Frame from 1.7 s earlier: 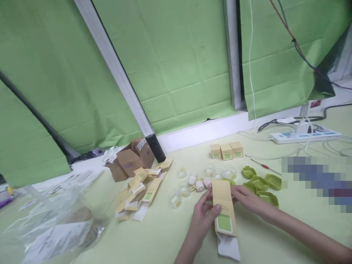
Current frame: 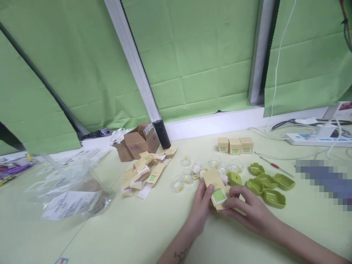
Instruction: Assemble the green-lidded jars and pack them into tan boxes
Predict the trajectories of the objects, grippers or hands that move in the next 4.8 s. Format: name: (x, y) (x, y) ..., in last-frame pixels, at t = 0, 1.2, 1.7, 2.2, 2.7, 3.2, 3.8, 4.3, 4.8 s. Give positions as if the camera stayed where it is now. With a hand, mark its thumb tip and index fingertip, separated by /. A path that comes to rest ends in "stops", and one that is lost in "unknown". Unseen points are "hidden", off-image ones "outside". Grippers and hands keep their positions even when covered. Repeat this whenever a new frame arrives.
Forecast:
tan box with green label: (217, 191) (230, 203) (204, 144) (207, 149) stops
green jar lid: (234, 179) (234, 179) (234, 179) (234, 179) (234, 181) (236, 180) (236, 175) (221, 191) (221, 192)
small yellow loop: hidden hidden hidden hidden (226, 192) (226, 192) (221, 182) (227, 184) (234, 179)
left hand: (213, 185)/(215, 180) (234, 219)/(220, 189) (207, 143)/(203, 138) (165, 168)/(165, 162) (195, 189)/(192, 175) (217, 195)/(221, 182) (221, 191)/(223, 181) (213, 182)/(225, 183) (213, 183)/(224, 187)
right hand: (226, 208)/(226, 206) (225, 188)/(222, 185) (232, 183)/(226, 185) (223, 210)/(218, 215) (239, 181)/(231, 182) (238, 183)/(232, 178) (238, 179)/(236, 170) (230, 191)/(225, 179) (235, 175)/(234, 177)

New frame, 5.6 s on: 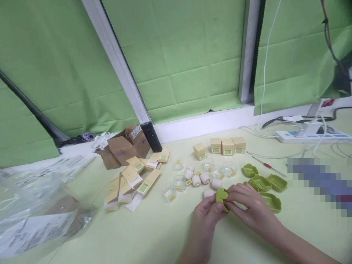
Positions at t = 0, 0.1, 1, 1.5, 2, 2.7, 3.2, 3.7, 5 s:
green jar lid: (222, 199) (220, 197) (224, 205) (184, 182) (212, 201) hidden hidden (217, 219) (215, 214)
pale pink puff: (209, 194) (209, 194) (209, 194) (209, 195) (218, 193) (221, 205) (221, 214) (221, 213) (215, 206)
small yellow loop: hidden hidden (221, 204) (184, 182) hidden hidden hidden hidden hidden
left hand: (222, 203)/(224, 196) (220, 203)/(221, 196) (223, 206)/(215, 207) (180, 182)/(181, 173) (206, 191)/(211, 185) (217, 201)/(226, 198) (217, 211)/(222, 208) (217, 211)/(221, 205) (212, 199)/(218, 200)
right hand: (225, 200)/(224, 208) (224, 203)/(222, 211) (224, 215)/(218, 190) (211, 204)/(204, 189) (221, 202)/(212, 184) (223, 211)/(208, 201) (224, 220)/(205, 208) (223, 220)/(206, 210) (224, 214)/(219, 204)

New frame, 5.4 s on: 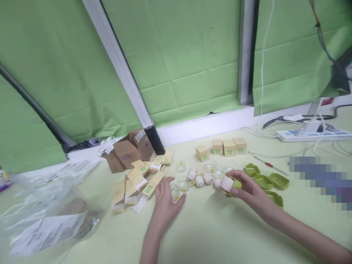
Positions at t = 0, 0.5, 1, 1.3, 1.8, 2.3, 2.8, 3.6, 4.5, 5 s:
tan box with green label: (152, 185) (152, 185) (152, 185) (159, 177) (181, 180) (217, 185) (207, 187) (212, 189) (212, 208) (231, 216)
green jar lid: (235, 186) (223, 206) (225, 208) (225, 198) (228, 198) (228, 198) (228, 198) hidden (228, 195) (229, 200)
clear jar: (175, 193) (219, 214) (223, 216) (223, 205) (227, 206) hidden hidden hidden (227, 204) (223, 208)
small yellow loop: hidden (226, 199) (226, 204) hidden hidden hidden hidden hidden (228, 191) (229, 193)
left hand: (184, 194)/(176, 182) (227, 228)/(220, 203) (232, 226)/(215, 192) (170, 186)/(167, 178) (182, 183)/(181, 177) (218, 199)/(202, 175) (208, 192)/(200, 176) (212, 195)/(205, 178) (214, 221)/(204, 193) (228, 231)/(217, 204)
right hand: (229, 189)/(227, 178) (229, 217)/(215, 194) (229, 221)/(213, 202) (229, 210)/(217, 192) (228, 209)/(218, 184) (226, 191)/(216, 179) (234, 222)/(217, 214) (233, 210)/(218, 206) (232, 206)/(224, 189) (232, 215)/(222, 193)

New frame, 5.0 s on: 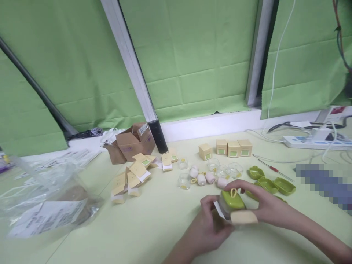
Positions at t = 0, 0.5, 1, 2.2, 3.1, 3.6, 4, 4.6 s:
tan box with green label: (234, 216) (232, 210) (229, 209) (194, 150) (202, 149) stops
clear jar: (184, 182) (184, 182) (184, 182) (184, 182) (185, 180) (226, 223) stops
left hand: (230, 231)/(219, 203) (227, 227)/(223, 200) (229, 222)/(216, 195) (198, 153)/(190, 145) (187, 186)/(184, 171) (227, 243)/(221, 211) (194, 188)/(197, 179) (195, 193)/(200, 189)
right hand: (236, 215)/(226, 192) (235, 202)/(234, 203) (226, 193)/(221, 197) (223, 197)/(216, 191) unknown

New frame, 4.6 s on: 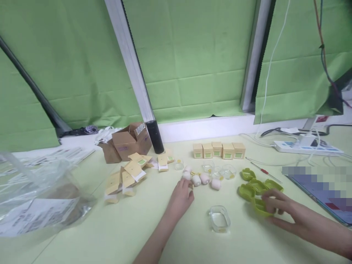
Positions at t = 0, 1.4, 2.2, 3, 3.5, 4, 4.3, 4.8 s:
green jar lid: hidden (198, 191) (211, 191) (210, 193) (213, 190) (198, 185) (200, 191) (203, 199)
pale pink puff: (216, 184) (216, 184) (216, 184) (216, 184) (215, 184) (214, 184) (216, 185) (207, 196)
small yellow loop: (190, 186) (224, 179) hidden (210, 190) (213, 190) (198, 185) (200, 190) hidden
left hand: (190, 193)/(194, 189) (200, 186)/(201, 181) (205, 187)/(213, 191) (213, 196)/(206, 196) (202, 187)/(202, 187) (194, 181)/(202, 180) (198, 184)/(204, 185) (203, 189)/(210, 187)

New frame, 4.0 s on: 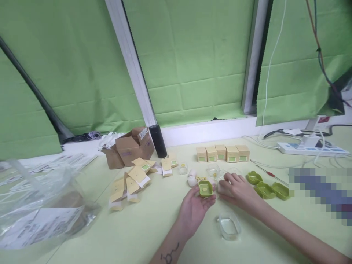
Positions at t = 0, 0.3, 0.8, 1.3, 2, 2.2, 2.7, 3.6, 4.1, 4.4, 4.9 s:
tan box with green label: (141, 164) (141, 164) (141, 164) (141, 164) (141, 164) (141, 164) (141, 164) (141, 164) (140, 163) (142, 152) (208, 178)
green jar lid: (206, 189) (208, 195) (212, 203) (214, 208) (213, 202) (217, 203) (236, 183) (227, 210) (233, 214) (236, 215) (236, 215)
clear jar: (228, 227) (228, 227) (228, 227) (228, 227) (228, 227) (228, 227) (227, 226) (224, 220) (224, 221) (224, 219) hidden
pale pink puff: (221, 188) (223, 189) (215, 201) (218, 209) (218, 203) (215, 200) (233, 181) hidden hidden hidden hidden
left hand: (201, 186)/(209, 184) (205, 189)/(212, 190) (211, 194)/(218, 192) (217, 203)/(221, 199) (213, 206)/(220, 193) (214, 202)/(218, 190) (233, 245)/(225, 208) (203, 197)/(201, 186) (144, 162)/(138, 160) (151, 161)/(135, 149) (217, 185)/(205, 168)
right hand: (222, 191)/(221, 187) (224, 194)/(221, 187) (219, 204)/(207, 195) (219, 213)/(210, 210) (218, 209)/(210, 204) (219, 210)/(208, 191) (231, 191)/(230, 179) (229, 227)/(213, 205) (232, 226)/(214, 205) (229, 220)/(217, 190) (235, 210)/(226, 194)

